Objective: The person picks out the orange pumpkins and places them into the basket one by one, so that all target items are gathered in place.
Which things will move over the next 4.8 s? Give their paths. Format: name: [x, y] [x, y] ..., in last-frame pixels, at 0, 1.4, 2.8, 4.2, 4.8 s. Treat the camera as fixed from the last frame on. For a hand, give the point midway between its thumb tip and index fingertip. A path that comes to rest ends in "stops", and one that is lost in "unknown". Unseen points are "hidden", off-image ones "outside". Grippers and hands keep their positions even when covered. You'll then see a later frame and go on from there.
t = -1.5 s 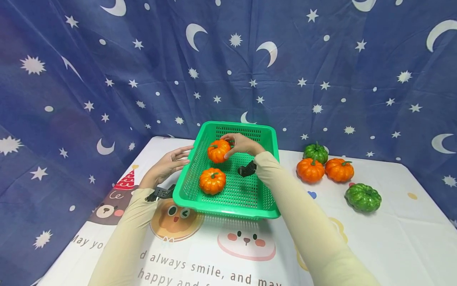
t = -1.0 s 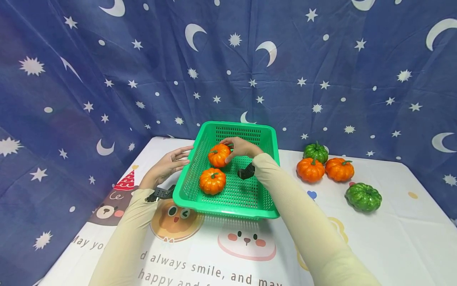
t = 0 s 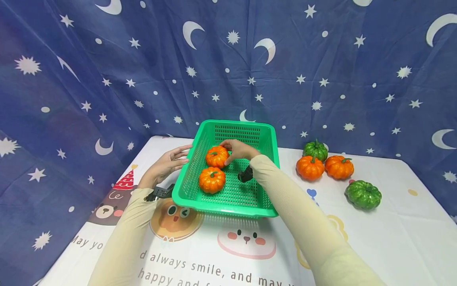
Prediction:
right hand: [221, 156] [223, 151] [231, 137] [286, 141] [310, 151]

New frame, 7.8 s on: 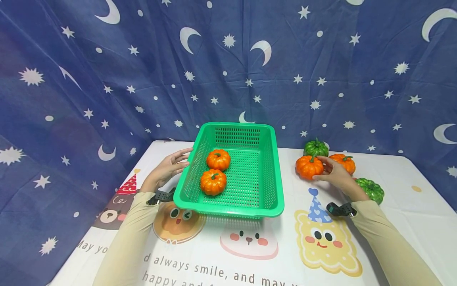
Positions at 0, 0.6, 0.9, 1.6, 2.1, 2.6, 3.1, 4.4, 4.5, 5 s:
orange pumpkin with green stem: [309, 168] [308, 169] [308, 169] [309, 165] [312, 154] [313, 147] [308, 144] [277, 140] [274, 140] [259, 148]
right hand: [314, 167] [313, 169] [312, 170] [314, 166] [317, 156] [318, 147] [313, 143] [281, 136] [278, 137] [262, 143]

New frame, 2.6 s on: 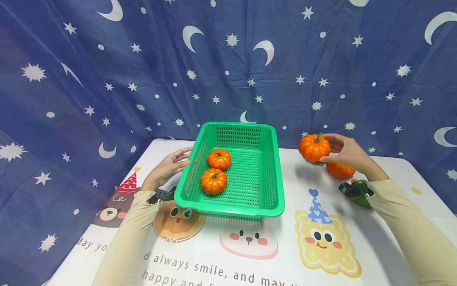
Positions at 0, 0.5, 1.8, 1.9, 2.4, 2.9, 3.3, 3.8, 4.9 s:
orange pumpkin with green stem: [314, 148] [309, 145] [279, 140] [276, 141] [262, 148] [247, 160] [240, 170] [237, 181] [239, 191]
right hand: [319, 148] [314, 143] [282, 137] [279, 137] [263, 143] [247, 155] [241, 165] [237, 176] [237, 185]

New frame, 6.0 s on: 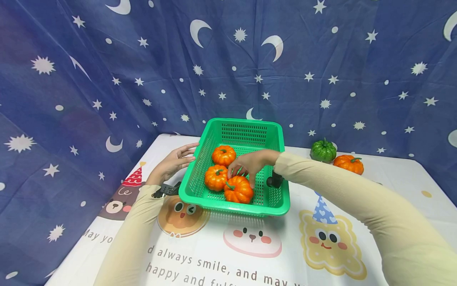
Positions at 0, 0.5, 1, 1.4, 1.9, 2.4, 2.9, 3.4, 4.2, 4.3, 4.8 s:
right hand: [240, 185] [238, 187] [240, 188] [237, 188] [239, 183] [241, 174] [250, 164] [262, 157] [281, 146] [284, 145] [299, 140]

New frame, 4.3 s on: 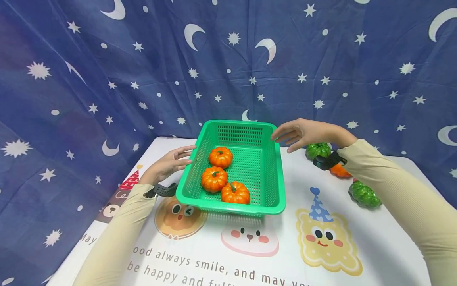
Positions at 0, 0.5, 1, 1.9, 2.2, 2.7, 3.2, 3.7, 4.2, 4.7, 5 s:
right hand: [278, 145] [293, 140] [316, 135] [344, 137] [346, 139] [346, 144] [348, 147] [348, 152] [345, 156] [344, 161] [345, 163]

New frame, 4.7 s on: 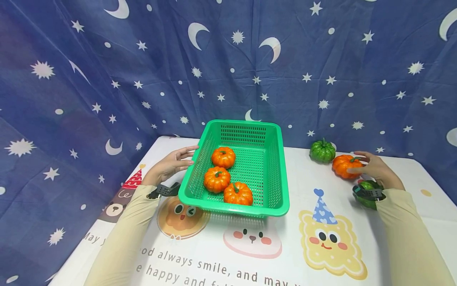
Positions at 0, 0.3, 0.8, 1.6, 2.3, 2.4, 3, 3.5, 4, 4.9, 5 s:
orange pumpkin with green stem: [347, 167] [347, 167] [347, 167] [346, 167] [348, 167] [348, 166] [349, 161] [348, 156] [342, 148] [323, 136] [320, 135]
right hand: [349, 162] [350, 164] [352, 167] [351, 168] [353, 166] [353, 165] [354, 160] [353, 155] [346, 148] [329, 135] [326, 134]

